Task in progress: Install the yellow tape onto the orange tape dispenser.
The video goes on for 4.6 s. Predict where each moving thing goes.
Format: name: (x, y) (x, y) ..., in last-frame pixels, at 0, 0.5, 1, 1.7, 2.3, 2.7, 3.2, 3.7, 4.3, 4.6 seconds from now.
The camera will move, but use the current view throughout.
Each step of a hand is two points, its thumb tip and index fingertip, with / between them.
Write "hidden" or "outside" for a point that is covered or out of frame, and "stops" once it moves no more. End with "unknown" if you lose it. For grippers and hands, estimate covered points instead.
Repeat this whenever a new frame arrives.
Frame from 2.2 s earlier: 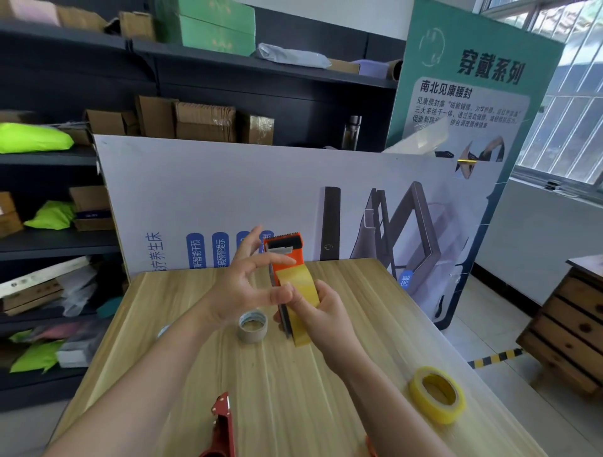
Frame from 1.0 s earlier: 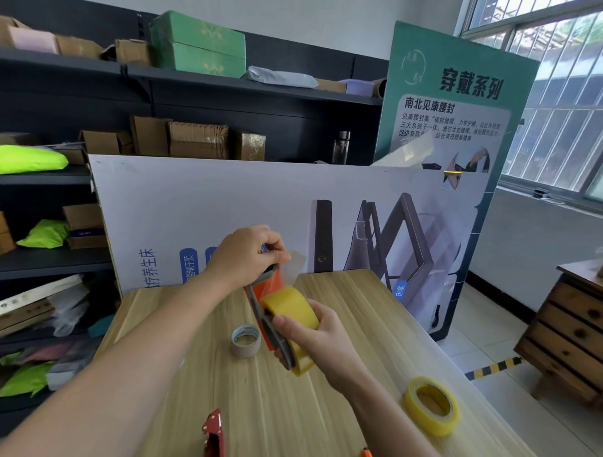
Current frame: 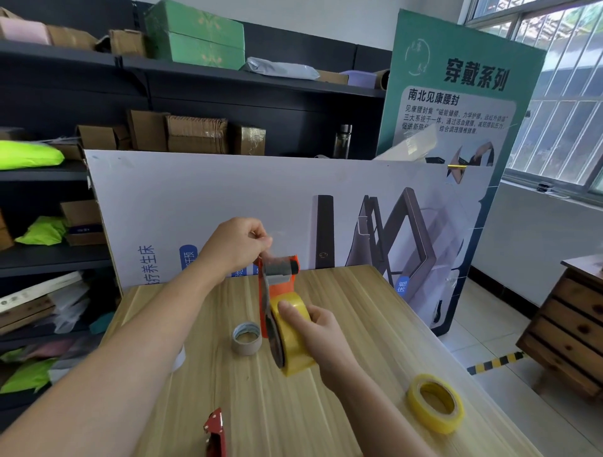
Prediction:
orange and gray tape dispenser with yellow tape: (285, 320) (277, 326) (278, 326) (271, 322) (270, 323) (279, 320) (295, 302) (300, 293) (295, 284) (291, 289)
left hand: (267, 237)/(265, 247) (248, 228)/(250, 238) (251, 220)/(254, 232) (211, 198)/(217, 211) (197, 185)/(203, 198) (201, 233)/(205, 229) (234, 291)/(243, 291) (273, 298)/(285, 318) (276, 293)/(257, 272) (262, 253)/(267, 260)
right hand: (276, 304)/(279, 315) (274, 308)/(275, 328) (282, 303)/(276, 321) (279, 309)/(275, 320) (286, 312)/(279, 332) (300, 303)/(286, 318) (317, 279)/(305, 287) (321, 270)/(311, 280) (318, 261)/(310, 271) (313, 269)/(302, 276)

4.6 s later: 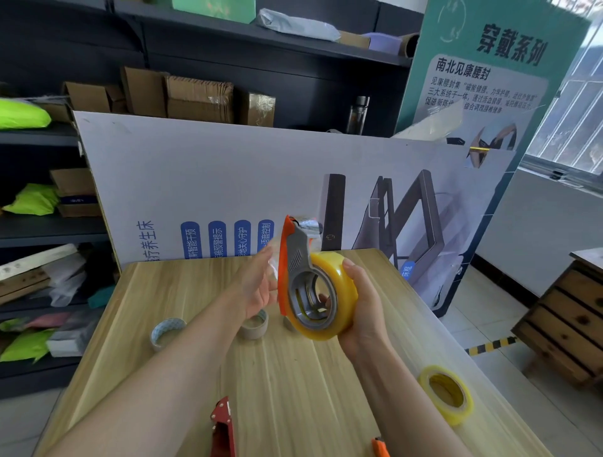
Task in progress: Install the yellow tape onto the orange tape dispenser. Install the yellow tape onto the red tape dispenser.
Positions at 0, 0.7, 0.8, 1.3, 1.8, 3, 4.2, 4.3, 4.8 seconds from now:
orange and gray tape dispenser with yellow tape: (314, 285) (319, 279) (319, 279) (323, 292) (338, 369) outside outside stops
left hand: (278, 241)/(280, 246) (275, 282)/(276, 282) (282, 289)/(285, 288) (301, 328)/(303, 318) (332, 418)/(337, 414) outside (358, 455)/(355, 445) (378, 444)/(374, 431) (449, 412)/(441, 405)
right hand: (338, 263)/(328, 272) (346, 256)/(332, 264) (346, 255)/(333, 263) (349, 266)/(335, 282) (355, 356)/(351, 363) outside (431, 456)/(423, 436) (449, 453)/(444, 431) (504, 421)/(493, 405)

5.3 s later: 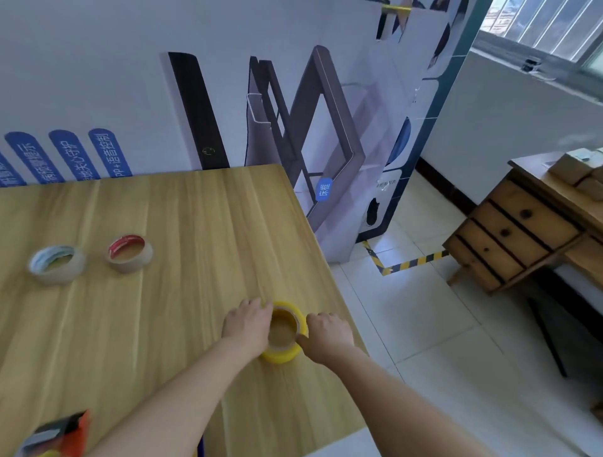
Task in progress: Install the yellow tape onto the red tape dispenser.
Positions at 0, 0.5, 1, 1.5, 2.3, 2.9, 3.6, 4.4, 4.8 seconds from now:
yellow tape roll: (282, 332) (284, 324) (278, 269) (179, 269) outside outside hidden outside outside
left hand: (264, 325)/(267, 304) (259, 308)/(265, 299) (257, 258)/(254, 241) (151, 244)/(152, 217) outside outside unknown
right hand: (295, 332)/(311, 326) (299, 317)/(305, 314) (269, 264)/(285, 250) (177, 238)/(175, 250) unknown

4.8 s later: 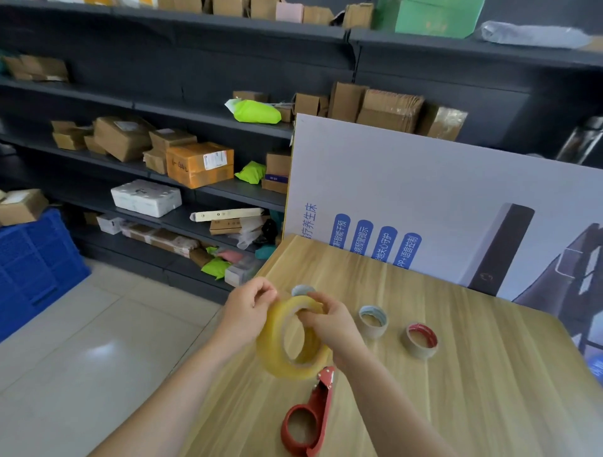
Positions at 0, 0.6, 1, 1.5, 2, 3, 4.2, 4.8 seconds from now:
yellow tape roll: (293, 337) (289, 306) (304, 338) (286, 402) (289, 407) (303, 420) (304, 353) (299, 322)
red tape dispenser: (310, 417) (310, 417) (310, 417) (318, 413) (326, 413) (323, 394) (292, 382) (304, 291)
left hand: (272, 290)/(276, 301) (269, 279)/(271, 291) (303, 330)/(296, 320) (283, 383)/(289, 368) (292, 388)/(304, 376) (305, 405)/(316, 393) (299, 326)/(305, 340) (302, 266)/(306, 261)
right hand: (300, 314)/(300, 295) (278, 313)/(291, 305) (283, 353)/(292, 337) (320, 419)/(326, 418) (347, 429)/(341, 419) (308, 419)/(311, 416) (303, 348)/(298, 348) (305, 304)/(290, 316)

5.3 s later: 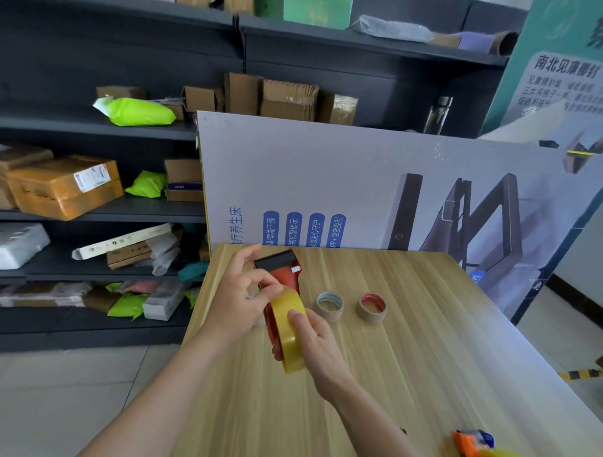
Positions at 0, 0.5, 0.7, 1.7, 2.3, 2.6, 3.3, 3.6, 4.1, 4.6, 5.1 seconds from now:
yellow tape roll: (287, 329) (286, 335) (288, 339) (283, 343) (286, 330) (286, 331) (289, 326) (293, 335) (301, 337) (296, 333) (296, 318)
red tape dispenser: (277, 292) (276, 300) (276, 304) (275, 306) (283, 293) (277, 293) (278, 287) (280, 301) (287, 302) (283, 303) (287, 292)
left hand: (280, 286)/(281, 291) (266, 260)/(268, 269) (263, 256)/(261, 268) (259, 230)/(258, 244) (257, 185)/(260, 201) (250, 164)/(256, 178) (227, 132)/(237, 143) (249, 136)/(254, 146) (231, 162)/(237, 176) (230, 249)/(233, 260) (269, 304)/(266, 312)
right hand: (290, 311)/(277, 322) (287, 322)/(277, 333) (277, 318)/(278, 337) (267, 332)/(268, 336) (275, 333)/(274, 326) (281, 321)/(274, 329) (283, 318)/(276, 319) (287, 305)/(277, 327) (298, 313)/(291, 328) (303, 304)/(293, 327) (309, 285)/(298, 308)

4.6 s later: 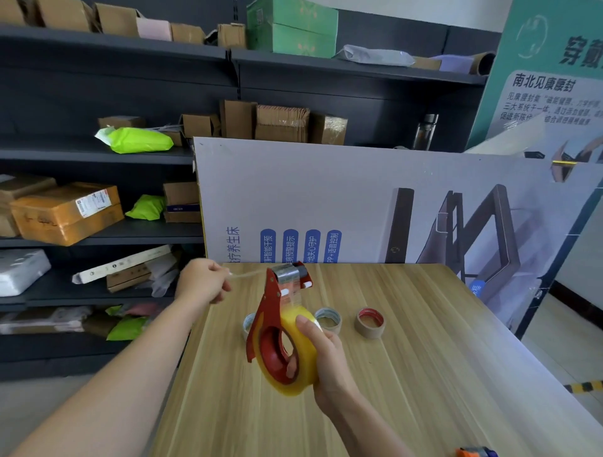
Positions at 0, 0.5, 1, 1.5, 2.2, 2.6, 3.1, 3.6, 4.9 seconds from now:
yellow tape roll: (287, 350) (288, 335) (290, 337) (296, 339) (316, 353) (314, 373) outside outside outside
red tape dispenser: (274, 320) (278, 309) (279, 311) (284, 312) (303, 322) (300, 344) (278, 448) outside outside
left hand: (224, 269)/(227, 279) (262, 321)/(259, 329) (263, 320)/(268, 321) (267, 312)/(274, 321) (269, 335)/(288, 340) (280, 349)/(291, 366) outside outside outside
right hand: (293, 320)/(285, 344) (299, 302)/(289, 324) (299, 303)/(290, 322) (304, 303)/(295, 327) (325, 310)/(313, 335) (322, 327)/(304, 352) (291, 413)/(271, 437) outside outside

